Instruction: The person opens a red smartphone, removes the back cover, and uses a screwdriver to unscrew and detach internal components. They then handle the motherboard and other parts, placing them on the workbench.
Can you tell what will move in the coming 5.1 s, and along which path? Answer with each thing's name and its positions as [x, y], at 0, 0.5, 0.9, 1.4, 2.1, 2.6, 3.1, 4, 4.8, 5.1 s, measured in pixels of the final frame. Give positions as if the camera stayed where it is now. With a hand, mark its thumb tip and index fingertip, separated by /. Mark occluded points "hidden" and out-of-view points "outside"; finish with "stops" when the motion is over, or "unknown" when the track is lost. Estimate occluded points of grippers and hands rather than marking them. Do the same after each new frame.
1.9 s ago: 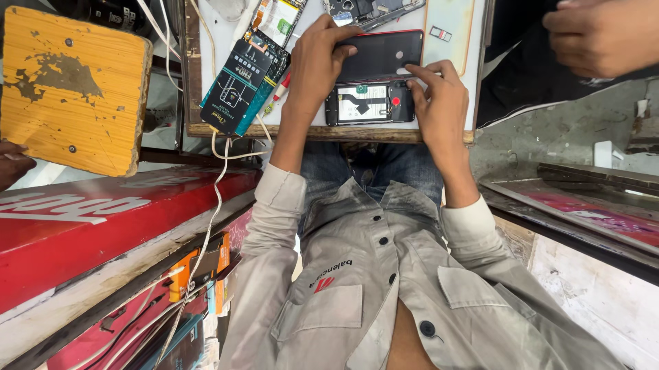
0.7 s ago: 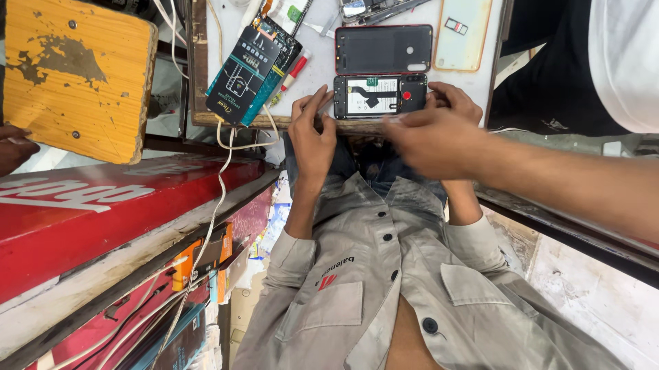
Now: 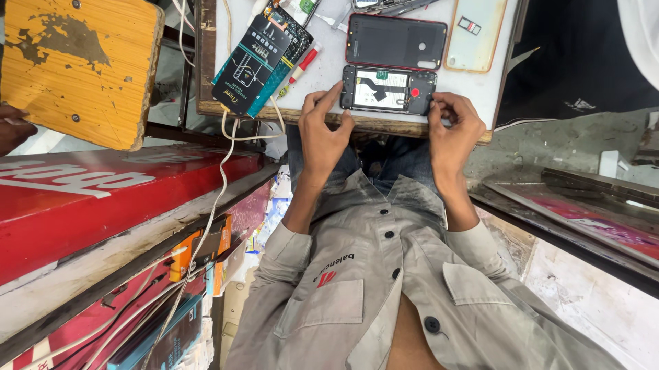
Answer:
small red screwdriver with white cap: [301, 68] [302, 65] [318, 63] [329, 53] [349, 57] [351, 54] [341, 59] [338, 49] [343, 57] [344, 54]
left hand: [345, 112]/[340, 81] [303, 74]/[295, 65] [320, 66]/[315, 52] [338, 59]/[314, 30] [348, 66]/[343, 45] [358, 58]/[347, 29] [354, 57]/[339, 29] [352, 49]/[338, 16] [344, 60]/[333, 38] [348, 54]/[334, 34]
right hand: [434, 103]/[436, 94] [432, 102]/[430, 92] [431, 101]/[429, 92] [431, 101]/[427, 92] [432, 102]/[428, 93] [431, 102]/[428, 89] [426, 99]/[424, 87] [404, 96]/[400, 86] [411, 95]/[406, 83] [412, 93]/[408, 82]

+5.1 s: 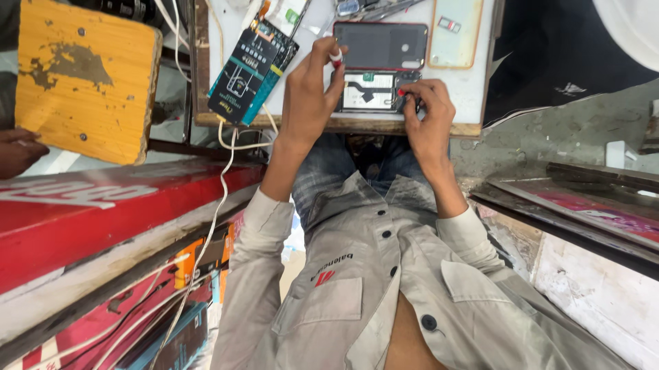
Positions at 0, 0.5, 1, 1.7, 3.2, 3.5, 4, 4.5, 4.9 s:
small red screwdriver with white cap: [337, 63] [339, 56] [334, 59] [337, 59] [337, 68] [338, 76] [340, 60] [338, 59] [342, 65]
left hand: [346, 64]/[330, 45] [352, 65]/[336, 35] [345, 60]/[327, 37] [345, 62]/[324, 39] [344, 71]/[328, 45] [351, 73]/[332, 52] [353, 62]/[336, 29] [351, 68]/[331, 38] [347, 71]/[335, 46]
right hand: [411, 98]/[406, 87] [383, 91]/[379, 79] [355, 85]/[350, 72] [356, 86]/[352, 70] [365, 104]/[362, 85] stops

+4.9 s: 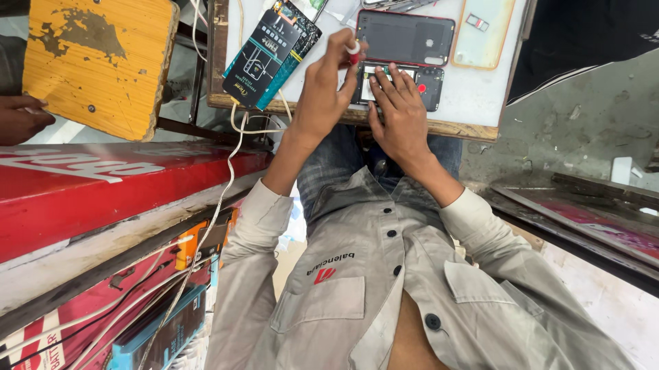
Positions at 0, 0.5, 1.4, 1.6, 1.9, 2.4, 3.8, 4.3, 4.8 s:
small red screwdriver with white cap: [354, 58] [348, 56] [346, 57] [341, 58] [343, 55] [340, 51] [347, 74] [350, 75] [353, 77]
left hand: [358, 64]/[349, 38] [361, 57]/[343, 29] [356, 59]/[337, 39] [354, 59]/[333, 38] [354, 60]/[336, 36] [354, 59]/[333, 29] [352, 84]/[338, 53] [356, 85]/[342, 54] [361, 84]/[347, 55]

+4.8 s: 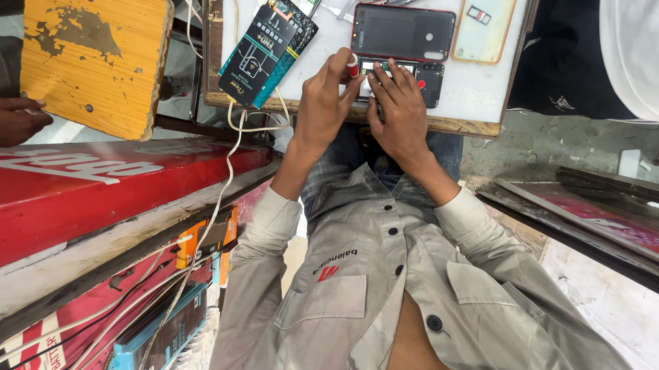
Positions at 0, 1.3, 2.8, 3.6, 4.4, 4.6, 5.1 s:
left hand: [363, 77]/[348, 48] [357, 76]/[344, 48] [358, 66]/[341, 41] [360, 69]/[348, 39] [359, 69]/[336, 43] [359, 70]/[339, 39] [358, 74]/[342, 42]

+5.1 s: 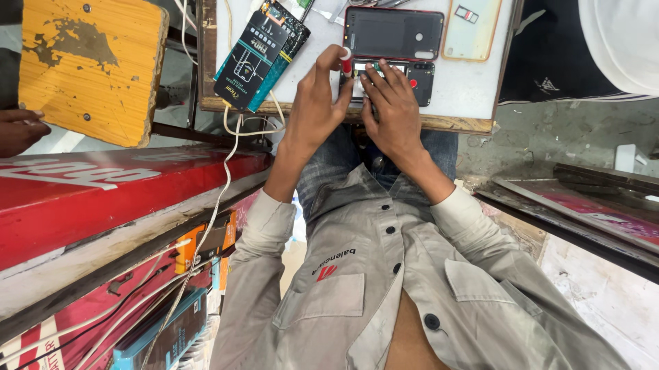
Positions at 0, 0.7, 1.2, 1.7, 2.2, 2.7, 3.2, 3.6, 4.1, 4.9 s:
small red screwdriver with white cap: [347, 66] [336, 82] [350, 88] [344, 87] [349, 93] [351, 85] [351, 82] [354, 81] [355, 86] [346, 78]
left hand: [353, 78]/[337, 48] [348, 89]/[324, 64] [350, 100]/[342, 69] [348, 96]/[338, 67] [352, 100]/[342, 74] [355, 91]/[346, 63] [354, 90]/[342, 61] [352, 92]/[344, 60] [362, 89]/[351, 58] [359, 81]/[336, 54]

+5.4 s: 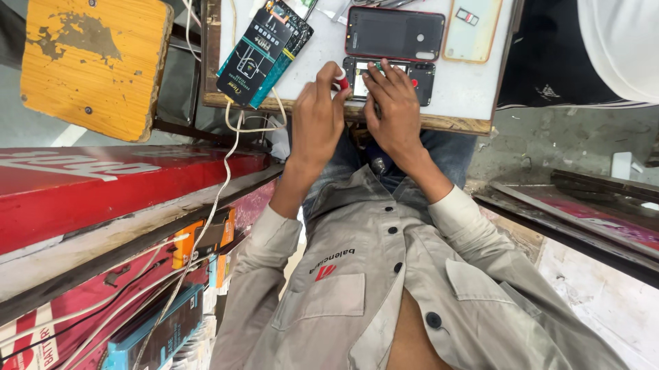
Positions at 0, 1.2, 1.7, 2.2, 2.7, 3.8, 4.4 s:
small red screwdriver with white cap: [344, 83] [350, 93] [351, 90] [354, 92] [354, 90] [344, 90] [349, 94]
left hand: [351, 91]/[337, 65] [354, 100]/[344, 76] [360, 102]/[344, 72] [362, 99]/[348, 73] [363, 94]/[348, 70] [356, 98]/[328, 74] [356, 100]/[340, 76]
right hand: [371, 96]/[365, 75] [377, 102]/[369, 82] [389, 103]/[380, 90] [399, 105]/[393, 92] [409, 110]/[398, 93] [396, 88]/[392, 79] [415, 52]/[411, 44]

